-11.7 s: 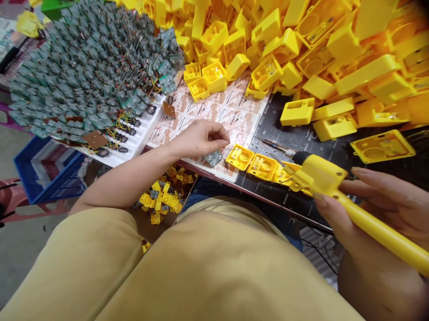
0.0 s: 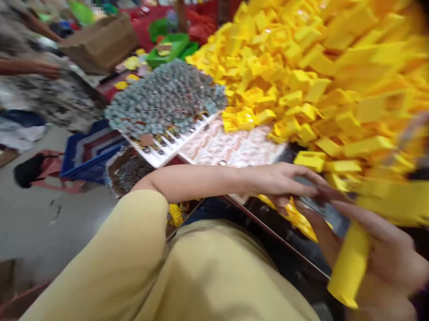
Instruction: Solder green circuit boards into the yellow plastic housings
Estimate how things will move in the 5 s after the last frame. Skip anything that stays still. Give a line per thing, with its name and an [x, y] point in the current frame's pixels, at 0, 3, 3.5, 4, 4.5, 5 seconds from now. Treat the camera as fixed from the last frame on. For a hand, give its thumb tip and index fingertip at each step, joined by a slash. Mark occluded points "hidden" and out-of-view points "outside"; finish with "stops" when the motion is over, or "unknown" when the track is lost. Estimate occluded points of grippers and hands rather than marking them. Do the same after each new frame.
yellow soldering gun: [379, 203] hidden [380, 224] [358, 274] [345, 257] [369, 248]
yellow plastic housing: hidden [317, 227] [320, 227] [329, 227] stops
left hand: [316, 192]/[324, 187] [280, 192]/[275, 193] [279, 196]/[272, 199] [280, 197]/[270, 198] stops

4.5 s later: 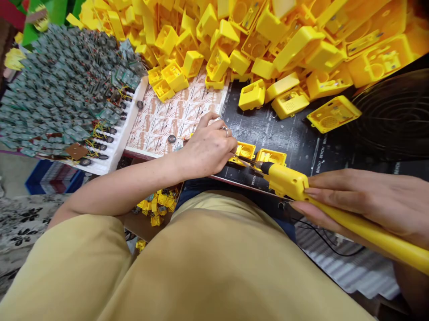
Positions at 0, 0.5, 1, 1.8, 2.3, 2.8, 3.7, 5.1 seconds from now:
yellow soldering gun: [287, 183] [309, 162] [328, 144] [298, 146] [256, 125] [271, 127] [305, 132] [288, 141]
yellow plastic housing: [243, 154] [243, 154] [243, 154] [260, 160] hidden hidden [266, 156] [258, 162]
yellow plastic housing: [175, 77] [175, 77] [175, 77] [175, 77] [175, 77] [175, 77] [222, 149] [218, 153]
yellow plastic housing: [164, 90] [164, 90] [164, 90] hidden hidden [189, 125] [177, 140] [177, 137]
left hand: [232, 151]/[225, 156] [233, 151]/[225, 156] [219, 168]/[223, 135] [189, 82]/[177, 63] unknown

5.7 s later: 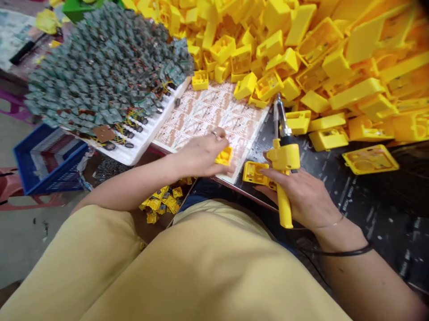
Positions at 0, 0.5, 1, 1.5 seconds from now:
yellow soldering gun: [284, 158] [304, 156] [336, 154] [358, 121]
yellow plastic housing: [255, 173] [266, 178] [280, 184] [280, 184]
yellow plastic housing: [224, 157] [256, 174] stops
yellow plastic housing: [226, 156] [235, 166] stops
green circuit board with wires: hidden hidden [211, 111] [279, 157]
left hand: [230, 171]/[227, 148] [173, 98]/[177, 107] [206, 74]/[203, 85] [241, 139]/[245, 136]

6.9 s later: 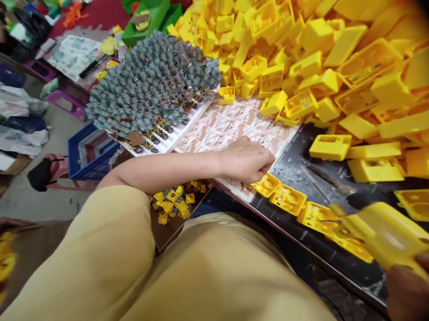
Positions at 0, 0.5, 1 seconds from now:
green circuit board with wires: hidden [209, 49] [300, 174]
left hand: [259, 172]/[259, 175] [211, 54]/[205, 60] [295, 161]/[287, 161]

